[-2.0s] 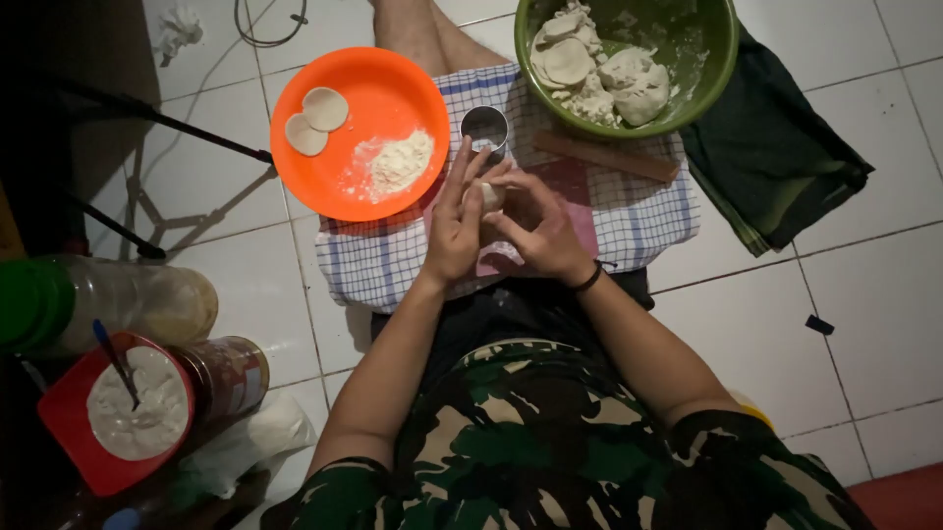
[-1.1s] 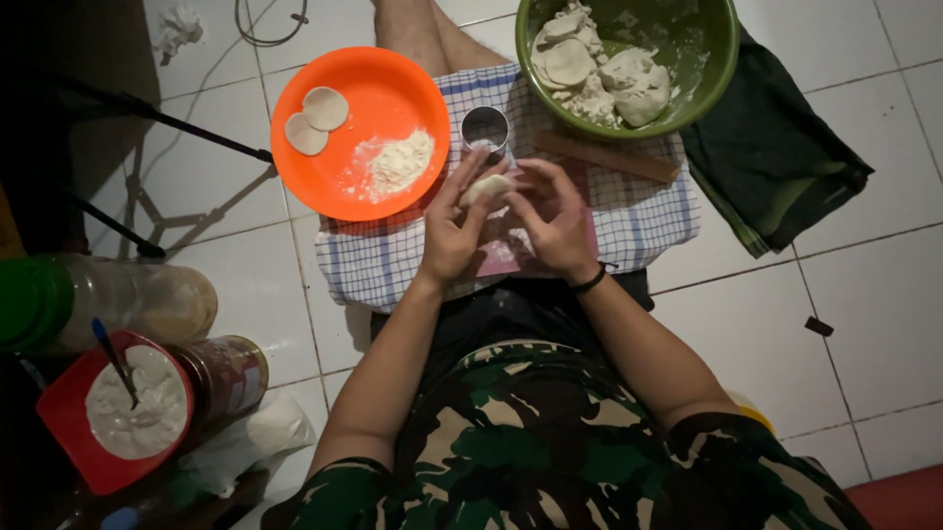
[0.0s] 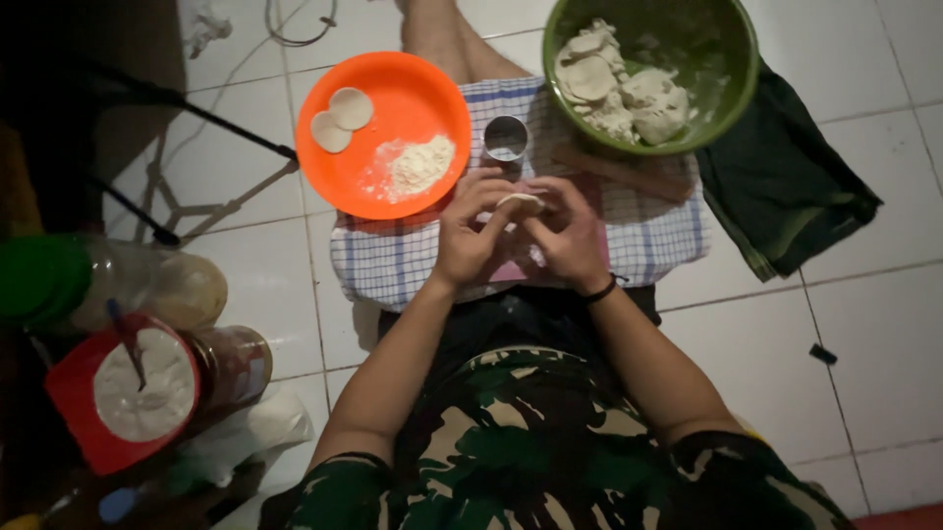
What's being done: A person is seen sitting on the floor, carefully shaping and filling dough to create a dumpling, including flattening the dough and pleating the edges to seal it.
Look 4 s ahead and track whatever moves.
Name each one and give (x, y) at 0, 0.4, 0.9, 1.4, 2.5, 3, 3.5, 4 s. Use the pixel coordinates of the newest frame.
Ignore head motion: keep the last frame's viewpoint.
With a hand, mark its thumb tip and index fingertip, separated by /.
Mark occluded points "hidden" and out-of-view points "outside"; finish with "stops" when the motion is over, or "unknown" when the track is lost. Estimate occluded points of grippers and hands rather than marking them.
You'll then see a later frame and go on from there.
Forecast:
small white dough piece: (520, 203) (514, 206) (510, 206) (510, 219) (513, 213) (510, 215) stops
left hand: (521, 206)/(524, 201) (519, 212)/(512, 198) (511, 215)/(505, 207) (515, 222)/(510, 214) (522, 229)/(513, 202) (511, 214)/(505, 210) (513, 215)/(504, 214) (521, 222)/(512, 210)
right hand: (516, 219)/(524, 181) (530, 214)/(526, 199) (531, 220)/(524, 208) (511, 229)/(500, 204) (524, 221)/(519, 211) (520, 226)/(510, 217) (510, 230)/(505, 206) (519, 225)/(513, 216)

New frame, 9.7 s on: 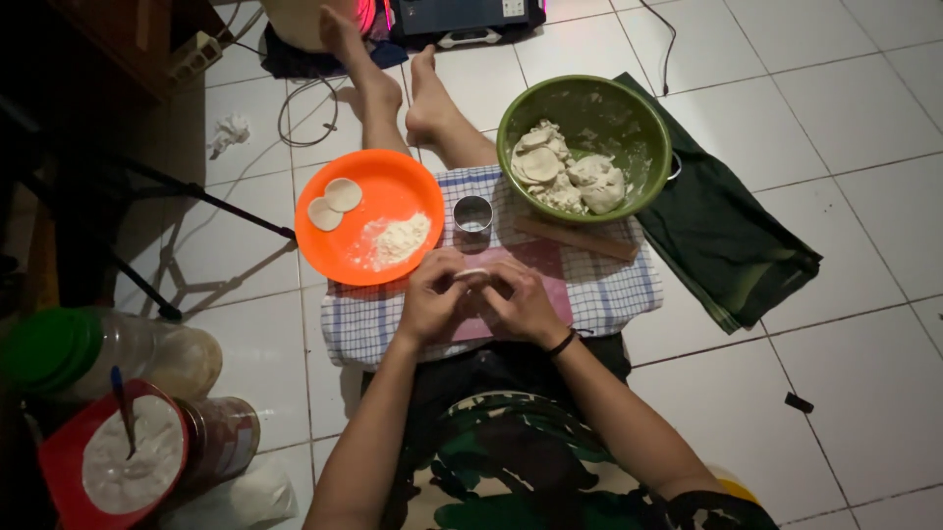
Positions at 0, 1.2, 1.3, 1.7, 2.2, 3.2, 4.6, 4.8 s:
small white dough piece: (471, 274) (476, 270) (476, 269) (477, 269) (475, 249) (480, 258) (476, 267) (488, 267)
left hand: (477, 280)/(470, 278) (481, 273)/(473, 277) (477, 268)/(470, 275) (477, 267)/(479, 257) (458, 238)/(464, 242) (469, 261)/(473, 244) (478, 265)/(477, 254) (495, 287)/(487, 264)
right hand: (482, 289)/(476, 277) (476, 280)/(477, 270) (475, 283)/(479, 264) (479, 278)/(480, 273) (485, 258)/(484, 252) (494, 270)/(484, 256) (480, 280)/(480, 273) (495, 274)/(492, 272)

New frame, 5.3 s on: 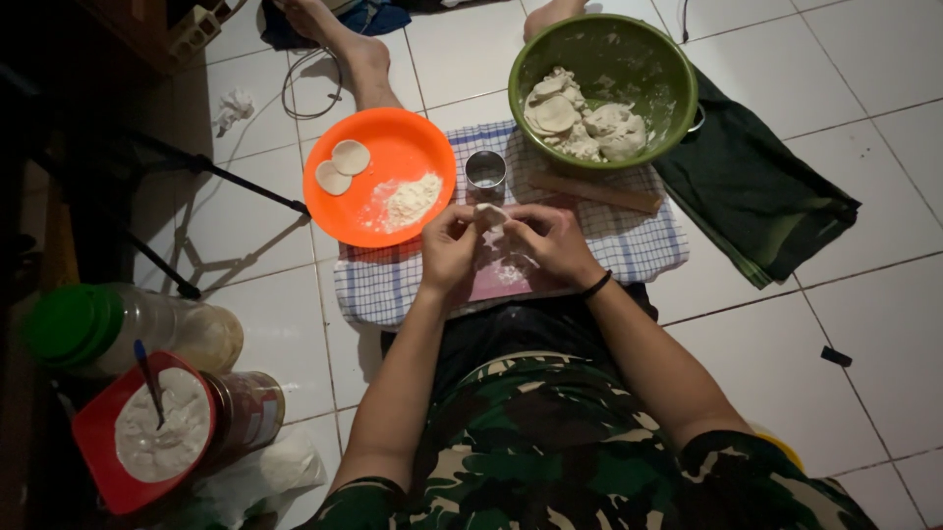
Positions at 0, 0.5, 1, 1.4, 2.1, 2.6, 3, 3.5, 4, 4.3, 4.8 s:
small white dough piece: (491, 215) (492, 206) (497, 210) (498, 217) (491, 227) (499, 226) (497, 233) (493, 230) (501, 230) (508, 224) (500, 227)
left hand: (484, 208)/(479, 213) (508, 219)/(493, 201) (507, 223)/(497, 208) (497, 220)/(496, 221) (484, 217)/(484, 228) (506, 228)/(500, 219) (495, 220)/(495, 222) (491, 214)/(495, 209) (509, 238)/(494, 203) (506, 240)/(503, 231) (495, 226)/(495, 225)
right hand: (503, 228)/(501, 218) (505, 218)/(502, 213) (508, 216)/(507, 222) (503, 242)/(503, 217) (493, 247)/(499, 229) (502, 231)/(504, 230) (498, 238)/(500, 230) (500, 232)/(501, 228) (504, 236)/(506, 229) (508, 227)/(510, 220) (494, 242)/(496, 216)

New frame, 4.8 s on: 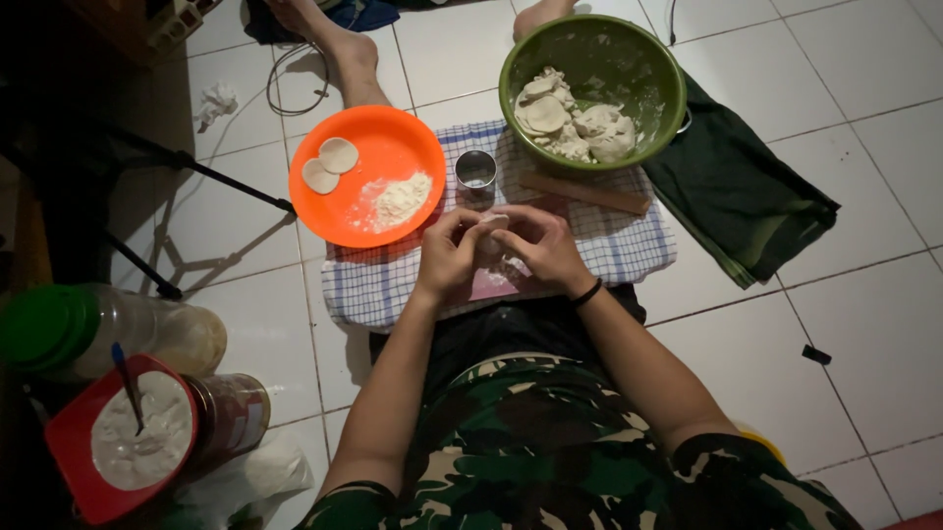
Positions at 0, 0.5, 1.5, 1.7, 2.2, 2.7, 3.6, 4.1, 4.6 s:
right hand: (486, 239)/(488, 213) (504, 214)/(509, 205) (497, 231)/(498, 199) (498, 226)/(497, 210) (493, 231)/(494, 201) (497, 233)/(503, 227) (494, 230)/(497, 220) stops

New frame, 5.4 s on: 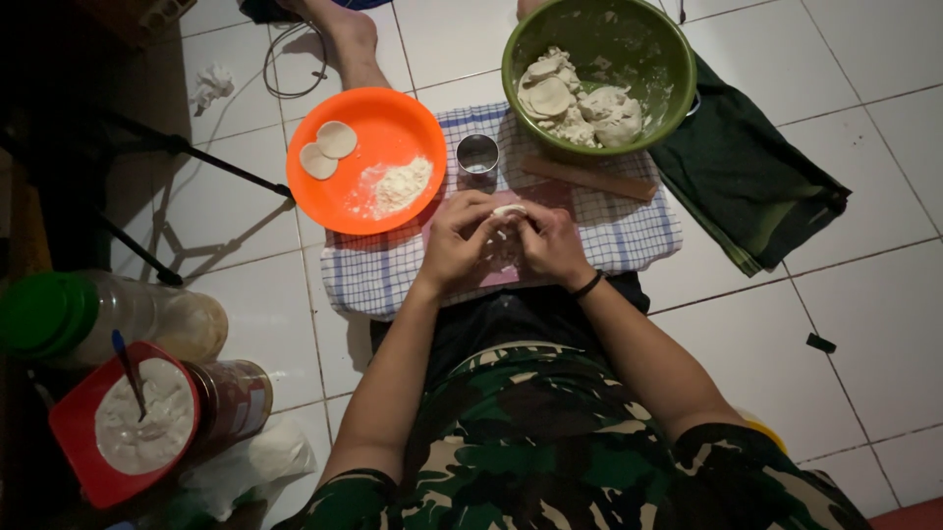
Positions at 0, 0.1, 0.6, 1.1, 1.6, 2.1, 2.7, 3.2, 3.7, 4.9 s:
small white dough piece: (508, 211) (506, 209) (513, 210) (495, 202) (491, 201) (500, 208) (501, 210) (494, 208) (509, 209) (503, 211)
left hand: (505, 221)/(506, 207) (501, 216)/(505, 208) (506, 221)/(507, 212) (491, 207)/(496, 197) (479, 201)/(484, 202) (501, 217)/(496, 195) (492, 216)/(496, 197) (480, 206)/(479, 206) (510, 228)/(504, 222) (495, 215)/(493, 210)
right hand: (511, 221)/(502, 217) (508, 220)/(497, 221) (513, 207)/(507, 223) (496, 214)/(500, 185) (498, 210)/(499, 195) (507, 210)/(509, 212) (496, 217)/(499, 203) (495, 217)/(496, 199) (511, 206)/(509, 205) (507, 211)/(506, 214)

